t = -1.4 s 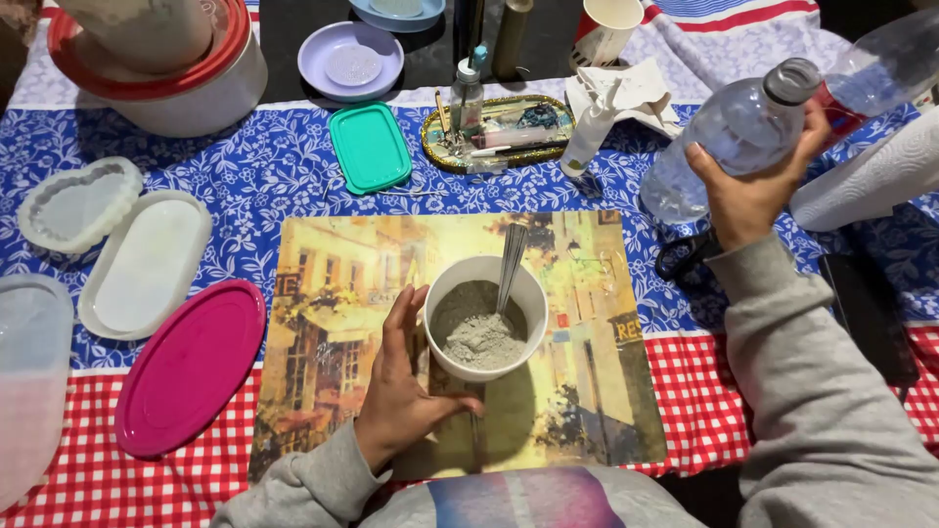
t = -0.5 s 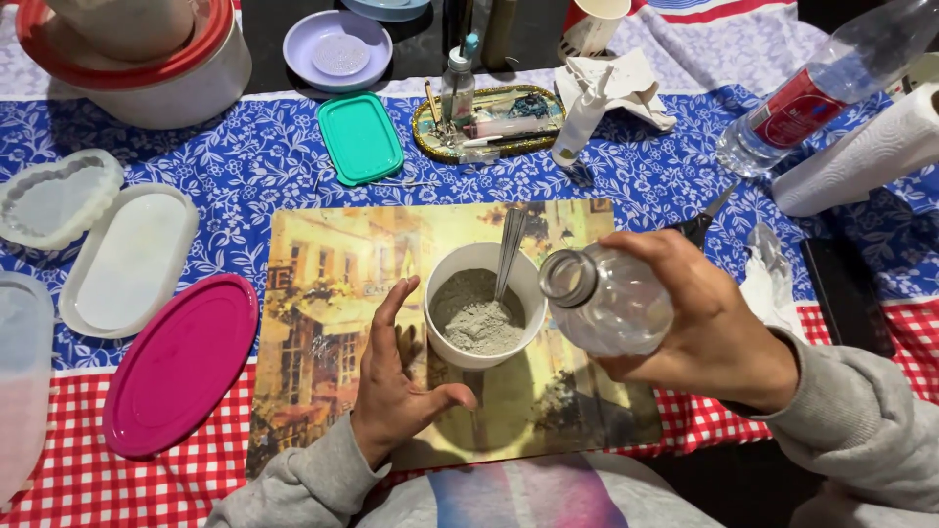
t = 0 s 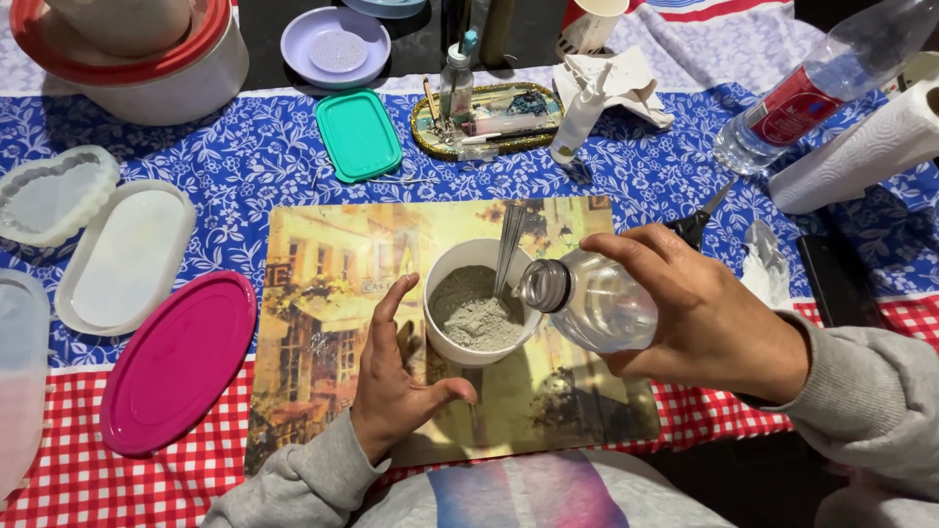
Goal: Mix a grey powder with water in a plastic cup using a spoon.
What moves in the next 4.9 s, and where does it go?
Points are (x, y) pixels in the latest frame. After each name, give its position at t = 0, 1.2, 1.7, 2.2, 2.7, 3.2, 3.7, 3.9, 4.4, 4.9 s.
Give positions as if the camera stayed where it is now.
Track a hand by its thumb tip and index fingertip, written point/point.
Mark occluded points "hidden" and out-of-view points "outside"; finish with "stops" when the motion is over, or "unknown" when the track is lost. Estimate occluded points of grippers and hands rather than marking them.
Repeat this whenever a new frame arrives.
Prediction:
clear plastic water bottle: (613, 302) (631, 297) (641, 303) (640, 305) (608, 300) (758, 145) (724, 125) (724, 124) (711, 115) (711, 115)
metal spoon: (506, 252) (506, 252) (506, 252) (506, 252) (506, 252) (506, 252) (506, 252) (506, 252) (506, 252) (498, 273)
left hand: (474, 404)/(402, 279) (469, 402)/(408, 279) (471, 403)/(408, 279) (470, 403)/(410, 280) (472, 406)/(411, 281) (469, 406)/(410, 280) (471, 401)/(412, 281) (474, 399)/(414, 282) (492, 410)/(406, 271) (511, 377)/(419, 258)
right hand: (614, 367)/(587, 239) (633, 372)/(598, 239) (633, 373)/(597, 242) (622, 373)/(591, 243) (604, 357)/(587, 232) (713, 173)/(857, 49) (703, 127)/(800, 74) (697, 127)/(796, 83) (732, 113)/(799, 59) (495, 259)/(505, 248)

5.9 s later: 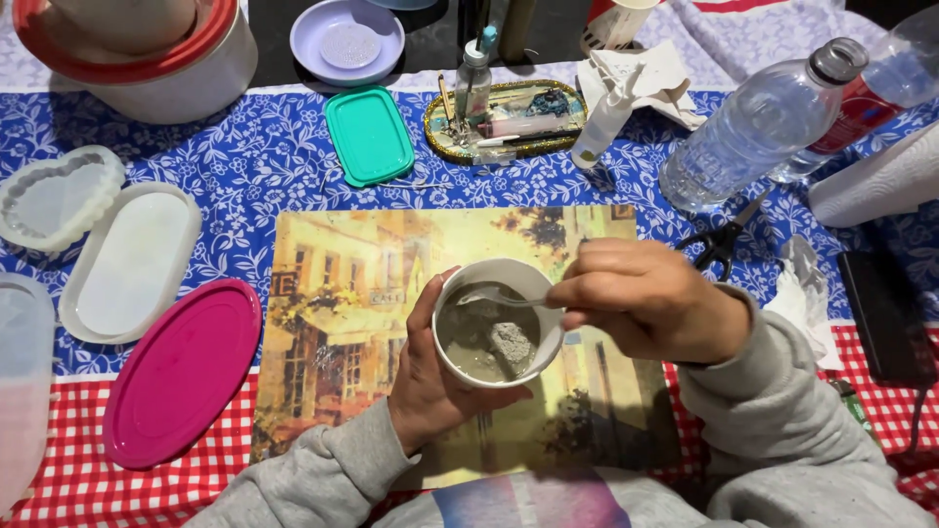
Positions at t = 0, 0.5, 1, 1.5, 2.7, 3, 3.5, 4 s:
metal spoon: (521, 301) (503, 325) (533, 298) (514, 326) (534, 298) (576, 312) (525, 325) (527, 306)
right hand: (558, 321)/(554, 298) (539, 348)/(521, 335) (564, 322)/(555, 301) (544, 351)/(532, 341) (545, 266)/(548, 273) (606, 285)/(609, 291) (532, 322)/(538, 314) (538, 328)/(544, 313)

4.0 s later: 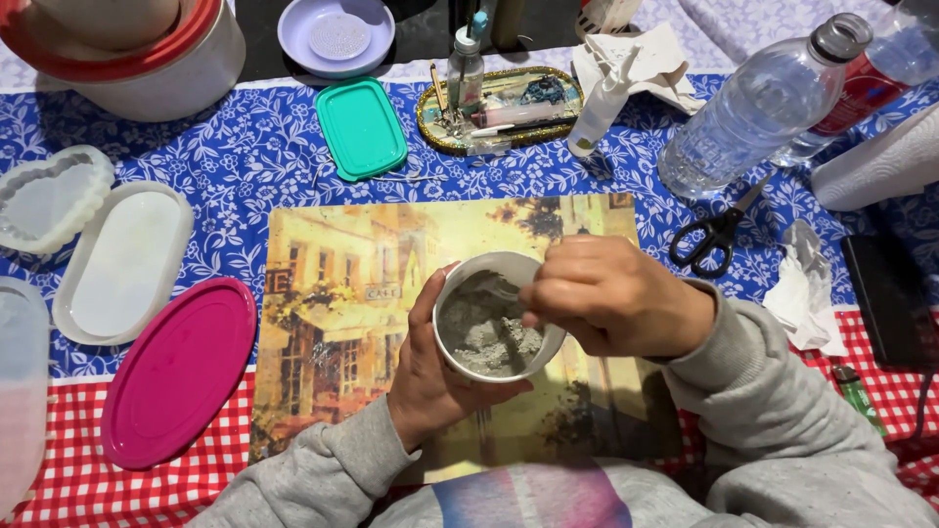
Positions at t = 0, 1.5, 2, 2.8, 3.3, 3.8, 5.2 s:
metal spoon: (514, 299) (528, 313) (507, 295) (508, 307) (533, 307) (518, 307) (520, 314)
right hand: (526, 320)/(533, 305) (533, 288)/(539, 289) (519, 298)/(531, 289) (533, 327)/(532, 309) (533, 284)/(552, 295) (541, 324)/(542, 306) (515, 298)/(520, 300)

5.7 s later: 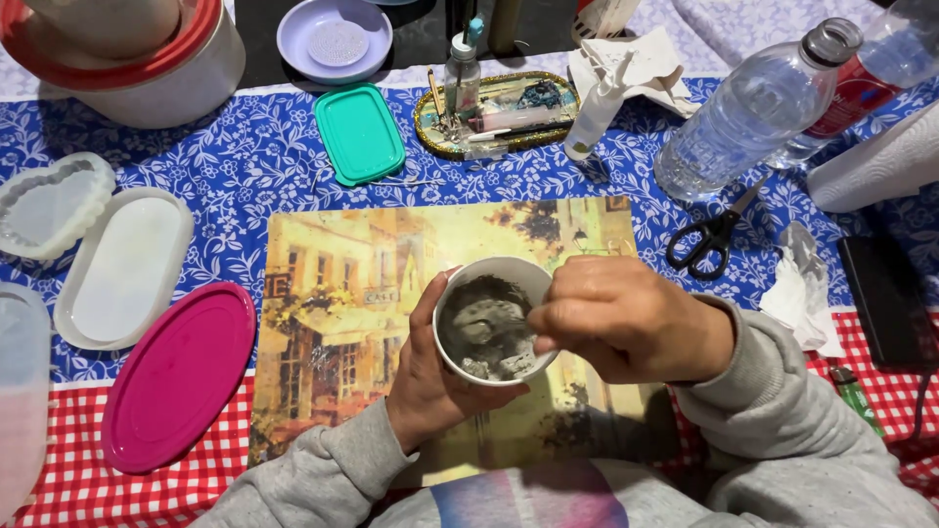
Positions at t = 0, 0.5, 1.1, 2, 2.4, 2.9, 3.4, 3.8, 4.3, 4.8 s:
metal spoon: (516, 323) (524, 325) (491, 352) (509, 340) (520, 345) (546, 280) (543, 279) (499, 332) (523, 314) (507, 350)
right hand: (539, 340)/(540, 322) (552, 352)/(542, 341) (530, 355)/(506, 346) (537, 353)/(527, 336) (540, 353)/(552, 343) (565, 237)/(561, 247) (553, 241)/(557, 245) (520, 338)/(515, 327) (551, 335)/(553, 316) (522, 362)/(523, 346)

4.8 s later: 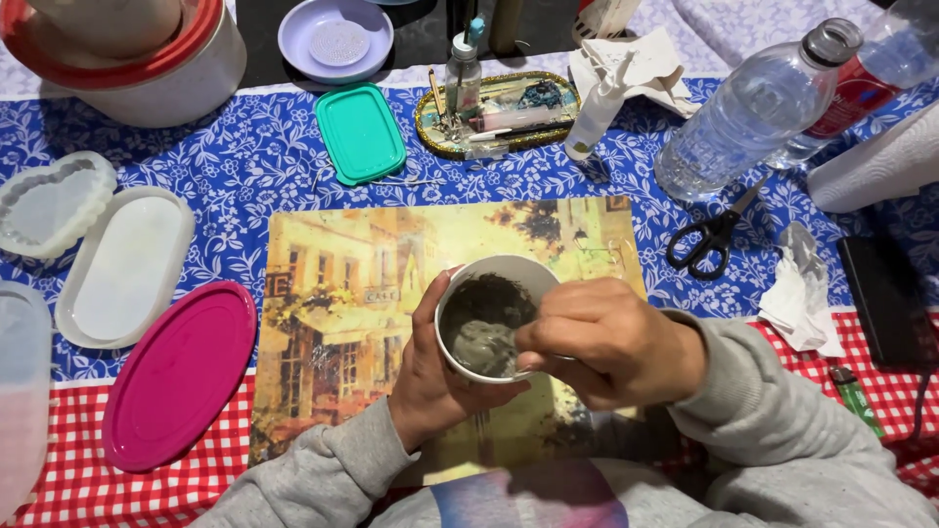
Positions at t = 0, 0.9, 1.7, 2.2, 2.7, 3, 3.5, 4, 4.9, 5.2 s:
white plastic cup: (499, 318) (499, 317) (480, 307) (486, 297) (501, 313) stops
metal spoon: (511, 349) (531, 319) (511, 289) (523, 304) (517, 303) (508, 280) (520, 295) (535, 310) (529, 287) (500, 340)
left hand: (523, 393)/(442, 276) (523, 390)/(437, 275) (493, 353)/(429, 276) (500, 367)/(434, 264) (507, 364)/(457, 279) (508, 370)/(458, 276) (505, 376)/(461, 276) stops
right hand: (525, 360)/(526, 345) (548, 316)/(559, 310) (553, 297)/(567, 286) (556, 285)/(564, 281) (564, 316)/(577, 309) (557, 299)/(575, 297) (561, 312)/(575, 310) (567, 319)/(592, 318) (576, 289)/(593, 288) (534, 329)/(550, 322)

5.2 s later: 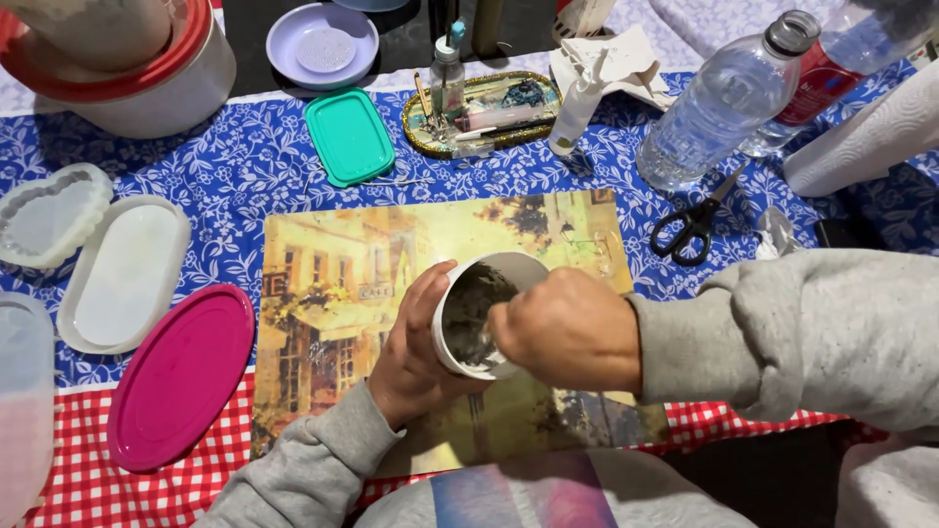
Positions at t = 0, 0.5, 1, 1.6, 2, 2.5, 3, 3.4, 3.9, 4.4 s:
white plastic cup: (490, 315) (495, 324) (507, 324) (505, 326) (504, 332) (510, 336) (503, 324) (505, 323) (507, 339) (506, 331)
metal spoon: (486, 339) (496, 292) (536, 316) (524, 337) (525, 314) (517, 326) (512, 311) (535, 325) (518, 311) (528, 314)
left hand: (494, 379)/(443, 282) (497, 384)/(451, 286) (500, 389)/(465, 288) (503, 391)/(459, 290) (509, 386)/(457, 295) (518, 388)/(467, 297) (504, 381)/(456, 288) (502, 382)/(457, 284) (513, 379)/(468, 311) (516, 393)/(465, 302)
right hand: (519, 327)/(534, 319) (540, 293)/(564, 289) (562, 316)/(577, 317) (558, 352)/(577, 336) (564, 333)/(578, 322) (556, 338)/(563, 325) (553, 331)/(568, 321) (583, 330)/(589, 322) (537, 325)/(567, 314) (567, 326)/(574, 330)

